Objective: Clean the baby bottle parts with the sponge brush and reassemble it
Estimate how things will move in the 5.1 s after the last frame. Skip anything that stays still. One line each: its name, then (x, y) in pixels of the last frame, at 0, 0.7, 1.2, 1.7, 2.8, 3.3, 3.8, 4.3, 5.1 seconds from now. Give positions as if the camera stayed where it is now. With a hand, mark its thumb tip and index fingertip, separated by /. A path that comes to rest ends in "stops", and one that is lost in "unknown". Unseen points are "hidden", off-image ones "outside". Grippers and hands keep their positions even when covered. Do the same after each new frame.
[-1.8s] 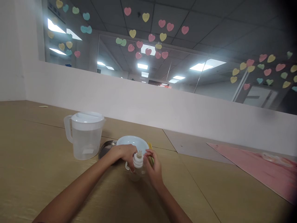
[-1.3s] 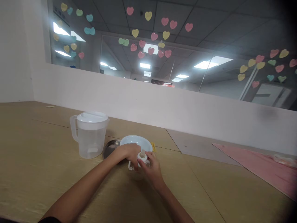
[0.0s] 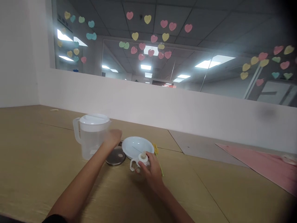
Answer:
clear dome bottle cap: hidden (145, 153) (144, 154) (144, 154) (145, 154) (145, 154) (142, 139) (135, 151) hidden
left hand: (119, 140)/(120, 137) (144, 155)/(149, 152) (142, 156)/(147, 152) (141, 156)/(147, 150) (145, 160)/(149, 154) (145, 160)/(149, 153) (146, 142)/(143, 138) (137, 155)/(134, 150) (141, 165)/(148, 156)

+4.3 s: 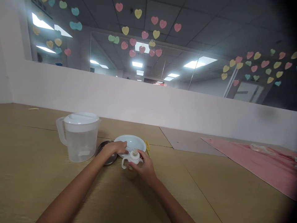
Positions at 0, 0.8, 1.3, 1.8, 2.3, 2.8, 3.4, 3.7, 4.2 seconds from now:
white screw collar ring: (135, 156) (135, 156) (135, 157) (136, 155) (135, 156) (136, 154) (136, 153) (135, 153) (130, 138)
clear silicone nipple: (135, 152) (136, 151) (135, 152) (136, 151) (136, 151) hidden hidden hidden (130, 135)
left hand: (129, 152)/(126, 148) (133, 162)/(140, 152) (135, 162)/(133, 156) (139, 161)/(135, 154) (134, 161)/(140, 148) (140, 155)/(131, 152) (142, 153)/(133, 150) (142, 147)/(131, 148) (137, 142)/(131, 139)

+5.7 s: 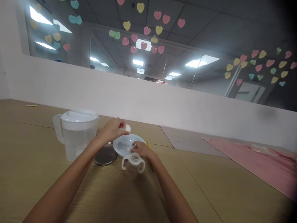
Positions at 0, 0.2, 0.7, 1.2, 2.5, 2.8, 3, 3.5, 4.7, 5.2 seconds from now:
white screw collar ring: (127, 129) (131, 132) (140, 132) (138, 136) (134, 152) stops
clear silicone nipple: (123, 126) (128, 130) (135, 131) (127, 137) (127, 150) stops
translucent lidded pitcher: (79, 134) (79, 134) (79, 134) (79, 134) hidden hidden (99, 128) (99, 129) (112, 135) hidden
left hand: (130, 131)/(125, 130) (133, 135)/(128, 133) (140, 133)/(134, 134) (131, 140)/(128, 136) unknown
right hand: (132, 150)/(132, 146) (134, 132)/(130, 134) (137, 124)/(133, 133) (136, 134)/(137, 136) (149, 147)/(146, 148) (157, 151)/(154, 152) (158, 153)/(156, 157) (150, 160)/(152, 160) (150, 158)/(151, 160) (150, 157)/(151, 160)

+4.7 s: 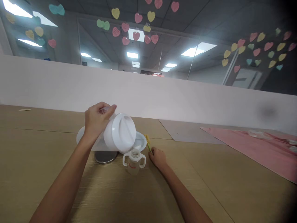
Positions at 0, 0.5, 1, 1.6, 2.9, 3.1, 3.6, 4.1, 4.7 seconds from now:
clear dome bottle cap: (122, 143) (122, 143) (122, 143) (122, 143) (122, 143) (122, 143) (122, 143) (122, 143) (125, 126)
bottle straw with disc and white weight: hidden hidden hidden hidden (135, 122) (134, 124) (116, 120) (108, 132) (96, 148)
translucent lidded pitcher: (109, 133) hidden hidden (77, 135) stops
yellow sponge brush with green handle: (149, 147) (149, 147) (149, 146) (154, 134) (146, 136) (141, 142) (145, 136) (144, 137) (143, 139)
right hand: (150, 151)/(152, 153) (150, 150)/(151, 153) (150, 151)/(151, 153) (156, 142)/(154, 142) (150, 145)/(147, 142) (146, 148)/(143, 145) (150, 145)/(148, 142) (149, 145)/(148, 143) (149, 147)/(147, 145)

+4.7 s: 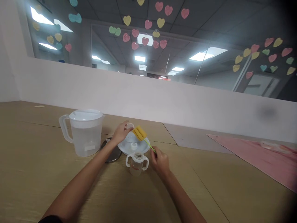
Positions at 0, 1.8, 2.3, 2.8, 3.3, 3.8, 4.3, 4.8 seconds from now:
clear silicone nipple: hidden hidden hidden (131, 145) (130, 129) (126, 128) (113, 153) (113, 153)
clear dome bottle cap: (130, 127) hidden (114, 143) stops
left hand: (132, 127)/(129, 121) (128, 140)/(130, 139) (135, 149)/(134, 148) (129, 149)/(133, 146) (133, 133)/(132, 127) (122, 130)/(127, 127) (114, 149)/(115, 145) (136, 146)/(137, 146)

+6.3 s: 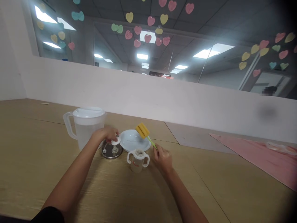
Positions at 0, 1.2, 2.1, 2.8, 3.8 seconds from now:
baby bottle with white handles: (138, 162) (138, 162) (148, 138) (148, 139) (125, 127)
white screw collar ring: (116, 141) (116, 149) stops
yellow sponge brush with green handle: (149, 139) (148, 139) (151, 128) (153, 129) (143, 141)
left hand: (116, 142)/(118, 138) (139, 148)/(140, 142) (155, 144)/(155, 129) (157, 146)/(155, 130) (129, 129)/(135, 127)
right hand: (155, 147)/(154, 146) (155, 147)/(153, 147) (154, 141)/(153, 150) (156, 140)/(154, 149) (149, 148)/(147, 144)

